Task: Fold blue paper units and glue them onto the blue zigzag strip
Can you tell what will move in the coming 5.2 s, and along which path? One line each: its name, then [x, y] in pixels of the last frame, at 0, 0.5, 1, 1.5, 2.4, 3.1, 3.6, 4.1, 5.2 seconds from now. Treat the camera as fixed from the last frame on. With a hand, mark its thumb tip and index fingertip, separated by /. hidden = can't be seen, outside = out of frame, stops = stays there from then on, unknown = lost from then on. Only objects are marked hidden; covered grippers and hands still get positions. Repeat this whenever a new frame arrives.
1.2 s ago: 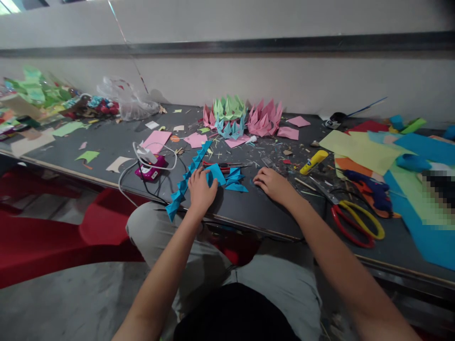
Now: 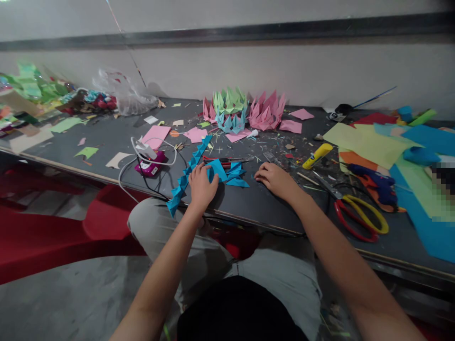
blue paper square: [218, 170] [218, 170] [219, 175] [216, 171] [242, 197] [246, 199] [257, 203] [256, 189] [256, 192]
left hand: [215, 175]/[212, 167] [215, 175]/[211, 167] [213, 176]/[212, 167] [206, 169]/[204, 167] [236, 188]/[237, 187] [240, 191]/[241, 189] [255, 192]/[253, 190] [257, 195]/[251, 189] [255, 190]/[250, 193]
right hand: [256, 178]/[254, 179] [260, 175]/[256, 180] [342, 224]/[339, 229] unknown

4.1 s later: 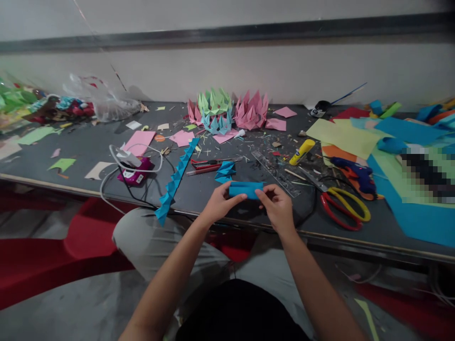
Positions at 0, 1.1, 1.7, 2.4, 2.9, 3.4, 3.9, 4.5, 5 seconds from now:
blue paper square: [246, 190] [246, 193] [245, 193] [246, 203] [243, 215] [248, 216] [261, 235] [249, 205] [246, 214]
left hand: [247, 197]/[241, 191] [245, 191]/[240, 195] [245, 191]/[240, 195] [248, 211]/[249, 192] [244, 222]/[243, 202] [245, 222]/[241, 206] [255, 219]/[253, 228] [250, 206]/[252, 205] [239, 211]/[241, 212]
right hand: [256, 191]/[260, 193] [255, 193]/[255, 194] [256, 193]/[254, 195] [250, 214]/[254, 199] [287, 202]/[301, 194] [258, 214]/[257, 219] [267, 222]/[255, 223] [257, 207]/[252, 207] [252, 212]/[249, 214]

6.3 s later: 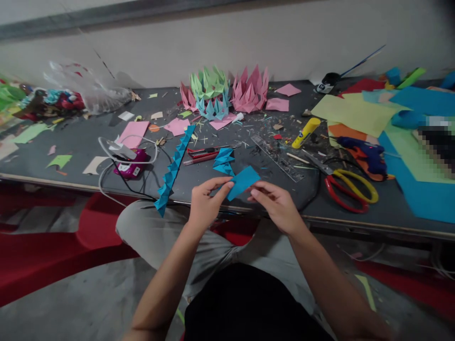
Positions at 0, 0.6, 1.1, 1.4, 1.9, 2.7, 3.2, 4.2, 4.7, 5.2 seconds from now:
blue paper square: [243, 181] [245, 195] [242, 199] [240, 196] [240, 199] [239, 197] stops
left hand: [231, 184]/[231, 181] [252, 204]/[250, 187] [234, 191]/[230, 195] [231, 189]/[226, 183] [233, 191]/[233, 190] [233, 193]/[237, 189] [234, 193]/[238, 188] [234, 196]/[237, 194] [235, 194]/[237, 192] [241, 197]/[239, 192]
right hand: [254, 190]/[250, 188] [249, 197]/[249, 203] [249, 191]/[252, 196] [247, 188]/[249, 189] [245, 193]/[237, 190] [246, 193]/[238, 191] [246, 192]/[238, 190] [245, 192]/[238, 191] [244, 192]/[238, 192] [246, 200]/[244, 194]

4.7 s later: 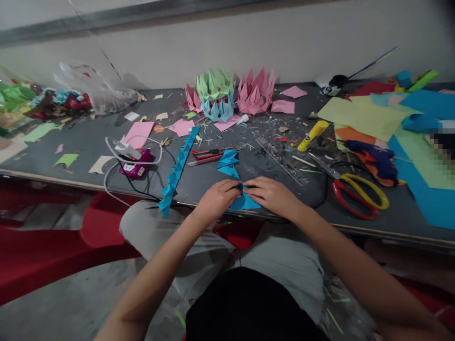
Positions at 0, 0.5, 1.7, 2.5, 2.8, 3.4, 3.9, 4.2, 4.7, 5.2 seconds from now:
left hand: [240, 196]/[241, 194] [246, 200]/[243, 194] [241, 203]/[243, 197] [235, 212]/[237, 194] [236, 209]/[237, 196] [239, 197]/[239, 194] stops
right hand: [249, 195]/[243, 194] [250, 202]/[248, 197] [252, 192]/[243, 184] [251, 191]/[243, 186] [244, 204]/[242, 196] [247, 200]/[244, 198] [249, 195]/[244, 180] [249, 195]/[244, 191] stops

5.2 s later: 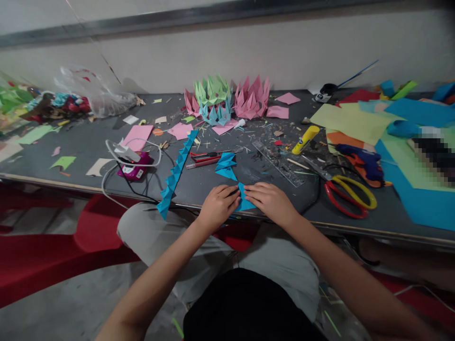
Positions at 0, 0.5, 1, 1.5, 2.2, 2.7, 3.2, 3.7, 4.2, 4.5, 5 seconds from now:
left hand: [240, 199]/[242, 194] [240, 200]/[241, 195] [240, 199]/[241, 195] [240, 199]/[241, 195] [239, 200]/[243, 190] [239, 199]/[241, 184] [239, 199]/[239, 182] [238, 193]/[240, 185] [239, 194]/[241, 185] [237, 208]/[236, 190] [232, 217]/[234, 201]

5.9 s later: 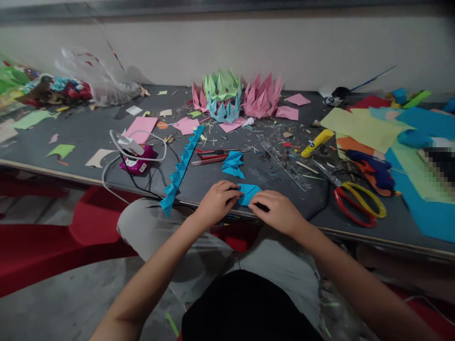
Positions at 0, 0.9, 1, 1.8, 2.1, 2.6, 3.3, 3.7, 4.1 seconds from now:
left hand: [238, 197]/[244, 196] [239, 201]/[243, 198] [239, 201]/[243, 198] [241, 216]/[246, 202] [243, 217]/[246, 202] [239, 218]/[244, 203] [242, 219]/[246, 201] [238, 218]/[243, 204] [234, 221]/[239, 206]
right hand: [250, 205]/[250, 209] [250, 196]/[253, 200] [249, 195]/[253, 200] [249, 195]/[253, 201] [250, 196]/[252, 201] [250, 197]/[252, 201] [248, 197]/[253, 199] [253, 203]/[258, 200] [257, 202]/[250, 197]

